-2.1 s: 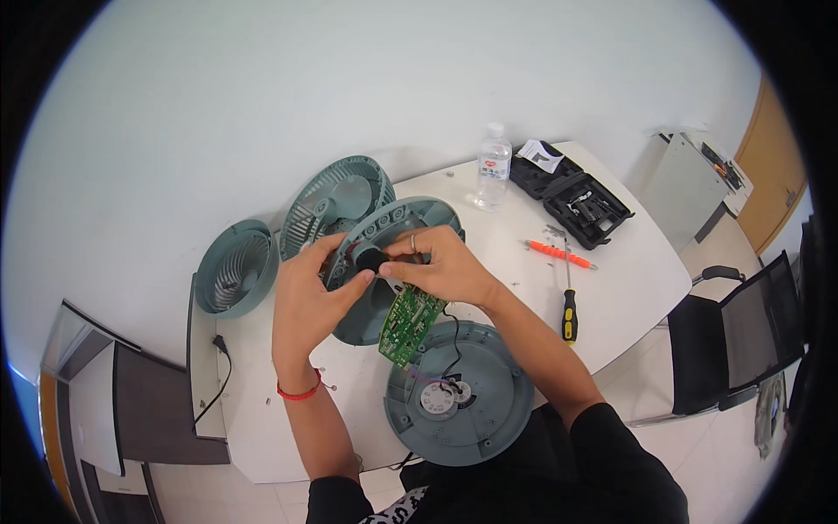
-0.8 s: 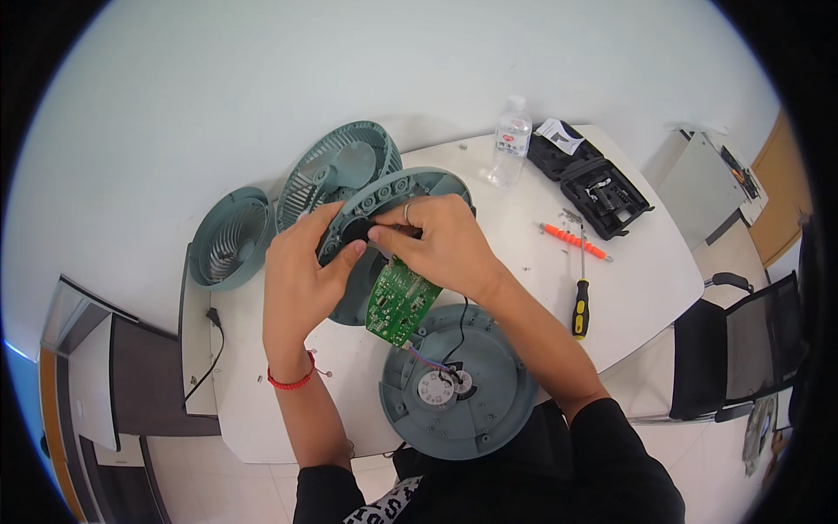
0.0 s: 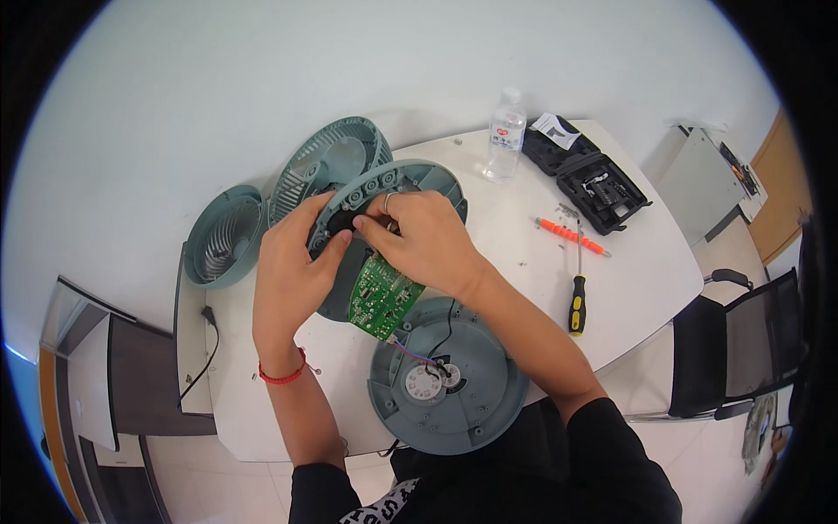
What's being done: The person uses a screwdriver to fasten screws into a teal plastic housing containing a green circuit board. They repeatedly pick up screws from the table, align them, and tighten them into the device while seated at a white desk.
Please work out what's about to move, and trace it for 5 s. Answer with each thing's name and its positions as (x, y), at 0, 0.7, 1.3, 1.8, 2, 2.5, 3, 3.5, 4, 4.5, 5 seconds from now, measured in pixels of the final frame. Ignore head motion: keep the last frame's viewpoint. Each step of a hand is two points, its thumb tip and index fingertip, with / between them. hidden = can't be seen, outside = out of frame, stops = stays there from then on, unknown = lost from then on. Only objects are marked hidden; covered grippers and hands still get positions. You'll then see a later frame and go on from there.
green circuit board: (385, 293) (398, 270) stops
black and yellow screwdriver: (579, 282) (579, 282) (579, 282) (579, 282) (579, 282) (579, 282) (579, 282) (579, 282) (581, 281) (604, 282) (593, 301)
left hand: (345, 234)/(339, 200) (343, 229)/(336, 196) (281, 255)/(266, 213) (522, 493)/(527, 490) (531, 494)/(533, 494) (555, 499)/(551, 505) (545, 499)/(546, 499) (500, 498)/(509, 507) (469, 475)/(474, 490) (457, 471)/(455, 482) (445, 480)/(435, 482)
right hand: (363, 222)/(377, 226) (446, 195)/(437, 188) (493, 486)/(483, 491) outside outside outside outside (592, 402)/(588, 407) (571, 308)/(585, 279) (610, 317)/(616, 295) (604, 331)/(606, 322)

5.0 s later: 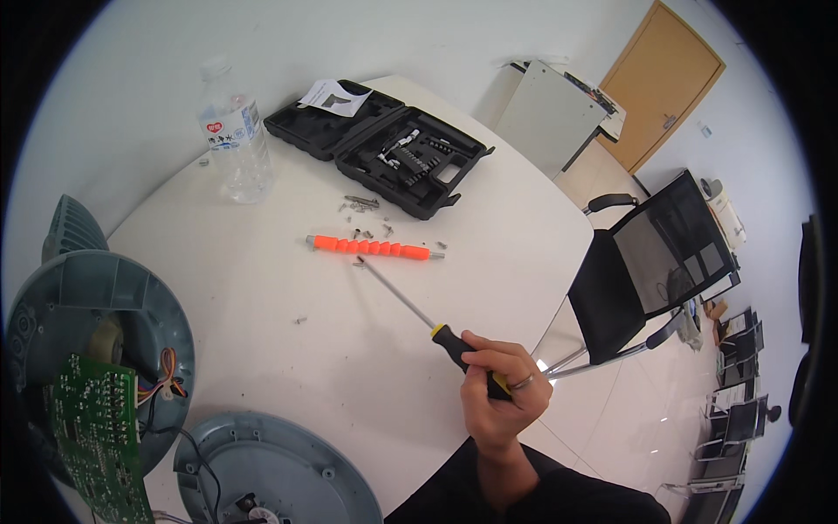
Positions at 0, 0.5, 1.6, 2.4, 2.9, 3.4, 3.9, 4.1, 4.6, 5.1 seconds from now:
black and yellow screwdriver: (441, 334) (447, 323) (457, 260) (460, 237) (460, 241) (447, 247) (430, 253) (429, 254) (430, 262) (453, 254)
orange flexible bit extension: (373, 248) (368, 254) (353, 272) stops
left hand: outside outside (395, 516)/(398, 523) (395, 518)/outside stops
right hand: (476, 364)/(475, 357) (478, 354)/(477, 348) (489, 287)/(479, 276) (480, 264)/(489, 250) (482, 265)/(490, 252) (462, 275)/(477, 256) (444, 283)/(458, 257) (445, 284)/(458, 258) (446, 286)/(458, 264) (478, 279)/(490, 261)

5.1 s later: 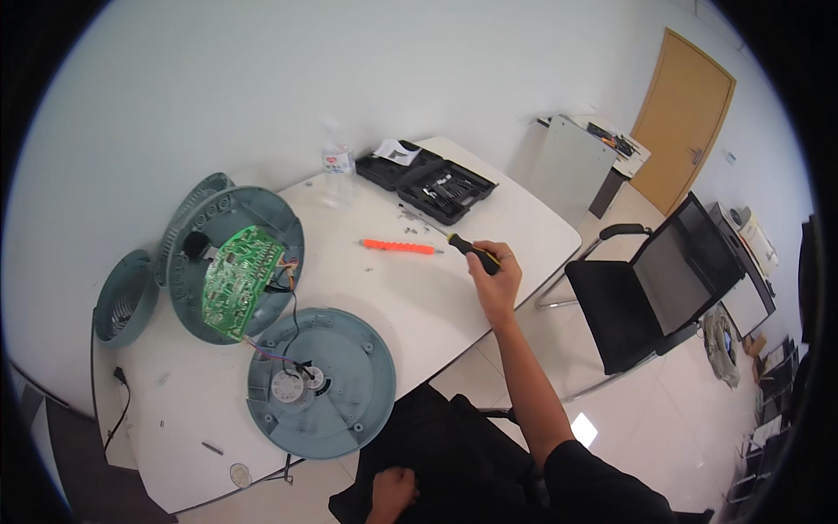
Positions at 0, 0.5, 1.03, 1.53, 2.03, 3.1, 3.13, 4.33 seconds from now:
black and yellow screwdriver: (454, 240) (463, 361) (457, 409) (460, 427) (475, 440) (455, 466) (453, 468) (316, 409)
small metal screw: (401, 206) (339, 329) (323, 391) (315, 436) (325, 465) (300, 486) (298, 487) (212, 357)
left hand: (409, 473)/(414, 486) (297, 426)/(296, 395) (309, 433)/(301, 401) (298, 448)/(306, 432) (310, 467)/(319, 456) (299, 486)/(298, 474) (298, 489)/(297, 476) (179, 337)/(158, 312)
right hand: (471, 256)/(479, 246) (506, 369)/(492, 354) (502, 413)/(485, 396) (507, 430)/(488, 409) (523, 444)/(511, 418) (498, 468)/(496, 443) (497, 469)/(495, 444) (371, 447)/(374, 423)

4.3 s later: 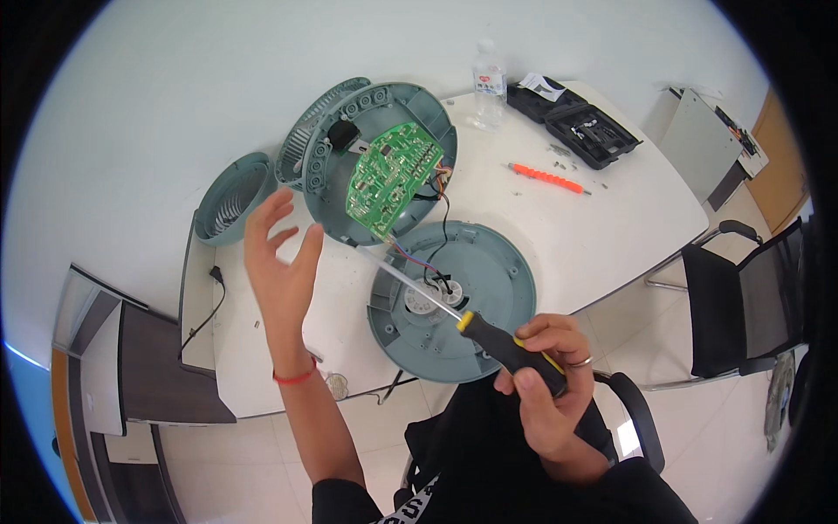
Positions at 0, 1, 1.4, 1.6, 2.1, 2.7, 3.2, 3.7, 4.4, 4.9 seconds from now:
black and yellow screwdriver: (467, 324) (395, 263) (389, 267) (391, 266) (391, 264) (393, 257) (386, 254) (389, 248) (396, 240) (390, 250)
small metal screw: (359, 249) (322, 193) (320, 197) (320, 195) (319, 195) stops
left hand: (312, 227)/(291, 199) (330, 202)/(314, 180) (334, 202)/(317, 179) (336, 200)/(318, 178) (337, 198)/(319, 179) (337, 197)/(319, 178) (339, 197)/(319, 177) stops
right hand: (515, 376)/(526, 350) (424, 330)/(434, 301) (418, 333)/(425, 307) (417, 333)/(425, 306) (416, 330)/(427, 306) (430, 346)/(451, 297) (423, 342)/(468, 279) (429, 332)/(488, 269) (435, 317)/(505, 248) (429, 322)/(490, 257)

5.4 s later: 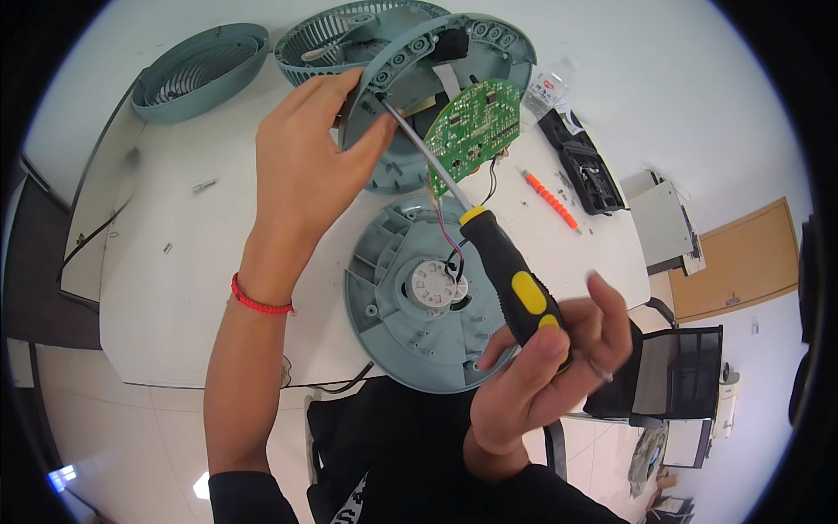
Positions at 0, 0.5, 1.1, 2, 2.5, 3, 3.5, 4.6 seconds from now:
left hand: (382, 115)/(366, 73) (386, 117)/(369, 72) (387, 114)/(370, 70) (367, 121)/(366, 73) (370, 121)/(366, 80) (364, 122)/(360, 82) (367, 115)/(356, 79) (364, 123)/(357, 85)
right hand: (517, 336)/(612, 291) (551, 327)/(646, 279) (555, 313)/(654, 272) (525, 313)/(615, 254) (481, 322)/(557, 265) (478, 315)/(533, 270) (485, 323)/(521, 281) (472, 313)/(525, 275)

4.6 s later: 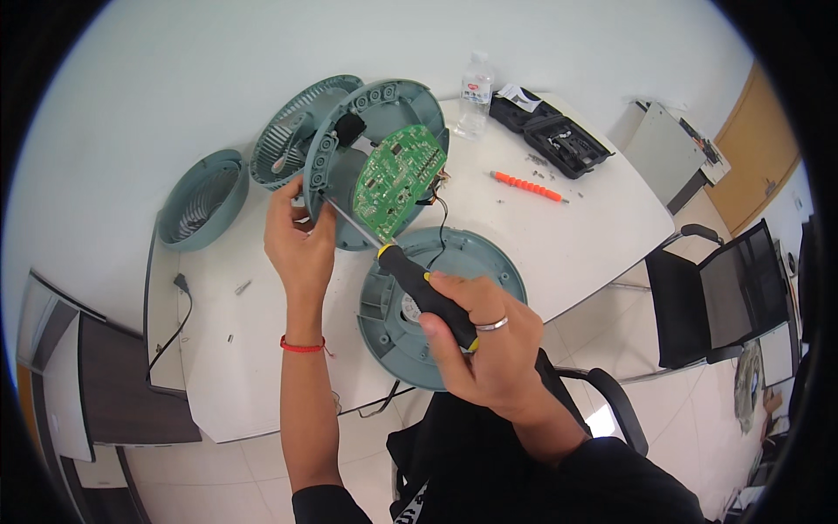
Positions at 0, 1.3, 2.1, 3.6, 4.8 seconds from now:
teal plastic fan housing: (375, 162) (370, 166) (349, 173) stops
black and yellow screwdriver: (388, 253) (606, 240) (601, 205) (589, 195) (564, 187)
left hand: (328, 206)/(311, 181) (316, 209)/(294, 184) (286, 217)/(271, 193) (290, 216)/(272, 190) (293, 214)/(273, 190)
right hand: (425, 317)/(442, 277) (651, 307)/(642, 282) (624, 227)/(615, 216) (609, 217)/(602, 208) (577, 205)/(577, 199)

